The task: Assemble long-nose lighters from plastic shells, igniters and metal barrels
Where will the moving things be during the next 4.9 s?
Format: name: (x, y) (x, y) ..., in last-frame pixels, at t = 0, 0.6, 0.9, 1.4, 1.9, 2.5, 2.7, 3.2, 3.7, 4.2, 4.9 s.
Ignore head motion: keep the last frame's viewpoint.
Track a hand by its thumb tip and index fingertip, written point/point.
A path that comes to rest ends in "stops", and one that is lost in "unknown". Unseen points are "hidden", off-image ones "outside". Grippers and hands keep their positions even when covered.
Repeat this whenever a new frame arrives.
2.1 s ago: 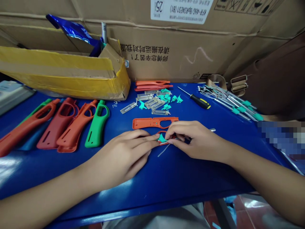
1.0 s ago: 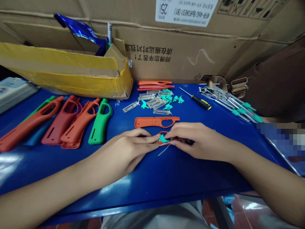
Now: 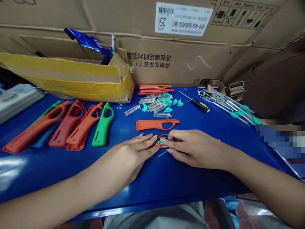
metal barrel with wires and tube: (215, 137) (217, 139) (217, 139) (214, 135) (212, 134) (210, 132) (210, 133) (210, 131) (211, 130) (209, 131) (209, 131)
left hand: (147, 156)/(162, 146) (148, 153)/(162, 149) (149, 151)/(160, 148) (150, 149)/(162, 144) (154, 149)/(159, 143) (156, 151)/(155, 153) (156, 150)/(154, 154) (157, 150)/(156, 151) (155, 150)/(156, 151) (156, 149)/(154, 150) (155, 147)/(154, 149)
right hand: (170, 152)/(162, 147) (169, 151)/(163, 145) (170, 151)/(162, 145) (170, 146)/(164, 143) (165, 142)/(165, 143) (164, 142)/(167, 147) (165, 143)/(166, 148) (166, 141)/(165, 143) (169, 142)/(169, 146) (171, 142)/(164, 142) (168, 139)/(168, 143)

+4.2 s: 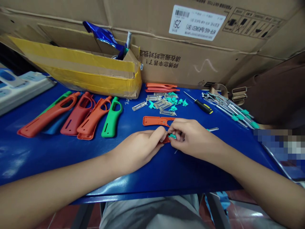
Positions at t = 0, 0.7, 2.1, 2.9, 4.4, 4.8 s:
left hand: (162, 143)/(161, 144) (161, 141)/(161, 143) (160, 142)/(159, 142) (161, 141)/(161, 142) (164, 140)/(172, 138) (163, 140)/(169, 136)

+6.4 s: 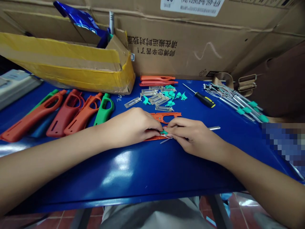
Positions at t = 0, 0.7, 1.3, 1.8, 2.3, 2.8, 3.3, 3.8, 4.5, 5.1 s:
metal barrel with wires and tube: (213, 128) (215, 129) (215, 129) (213, 130) (212, 130) (192, 135) (193, 136) (193, 136) hidden hidden
left hand: (160, 135)/(162, 135) (160, 134)/(161, 134) (154, 143)/(166, 139) (150, 142)/(162, 140) (150, 142)/(162, 139) (146, 146)/(159, 140) stops
right hand: (171, 134)/(164, 138) (172, 134)/(166, 140) (171, 136)/(164, 140) (168, 141)/(168, 143) (169, 142)/(179, 145) (172, 136)/(173, 139) (175, 137)/(174, 141) (176, 137)/(176, 140) (179, 139)/(181, 142) (176, 137)/(180, 140)

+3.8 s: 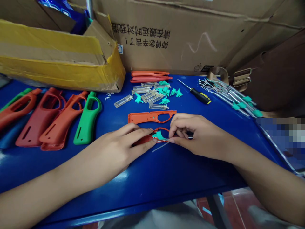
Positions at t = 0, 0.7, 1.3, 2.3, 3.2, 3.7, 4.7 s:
left hand: (139, 150)/(155, 141) (139, 150)/(157, 142) (139, 150)/(158, 141) (141, 150)/(159, 143) (141, 150)/(158, 143) (142, 149)/(157, 144) (146, 147)/(160, 144)
right hand: (172, 138)/(172, 141) (175, 140)/(177, 143) (172, 138)/(177, 140) stops

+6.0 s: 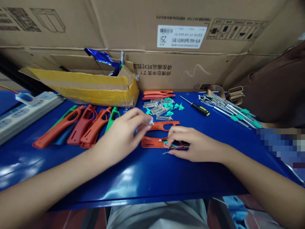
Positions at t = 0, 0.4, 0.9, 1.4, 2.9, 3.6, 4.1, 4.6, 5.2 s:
clear plastic gas tank: (144, 124) (151, 143) (152, 145) (152, 145) (152, 146) (151, 147) (152, 146) (152, 147) (147, 143)
left hand: (149, 124)/(152, 123) (157, 144)/(159, 137) (157, 147)/(160, 139) (157, 148)/(161, 139) (157, 149)/(161, 140) (158, 149)/(160, 141) (158, 148)/(159, 143) (157, 150)/(158, 145) (150, 143)/(155, 141)
right hand: (171, 153)/(169, 150) (170, 143)/(172, 145) (167, 144)/(168, 147) (166, 144)/(167, 147) (164, 144)/(166, 148) (164, 145)/(165, 149) (165, 145)/(165, 148) (165, 146)/(165, 150) (170, 148)/(163, 139)

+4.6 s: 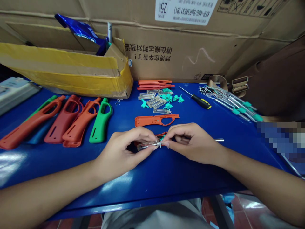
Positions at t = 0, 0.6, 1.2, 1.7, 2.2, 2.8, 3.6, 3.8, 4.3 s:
orange lighter shell half: (161, 137) (158, 140) (158, 140) (158, 139) (156, 137) (155, 136) (157, 137) (160, 136) (160, 136)
metal barrel with wires and tube: (218, 140) hidden hidden hidden hidden hidden hidden (191, 136) (188, 137)
clear plastic gas tank: (148, 145) (143, 140) (144, 140) (145, 139) (143, 138) (144, 135) (145, 136) (150, 138) (148, 137)
left hand: (155, 148)/(156, 143) (147, 141)/(152, 138) (146, 145)/(158, 136) (147, 144)/(153, 140) (147, 139)/(151, 137) (147, 140)/(150, 134) (148, 141)/(150, 135) (150, 145)/(159, 136) (145, 146)/(163, 141)
right hand: (163, 143)/(164, 147) (169, 145)/(161, 135) (169, 144)/(160, 136) (170, 142)/(162, 135) (168, 160)/(155, 139) (169, 146)/(158, 129) (171, 141)/(158, 130) (175, 137)/(172, 138) (174, 138)/(173, 141)

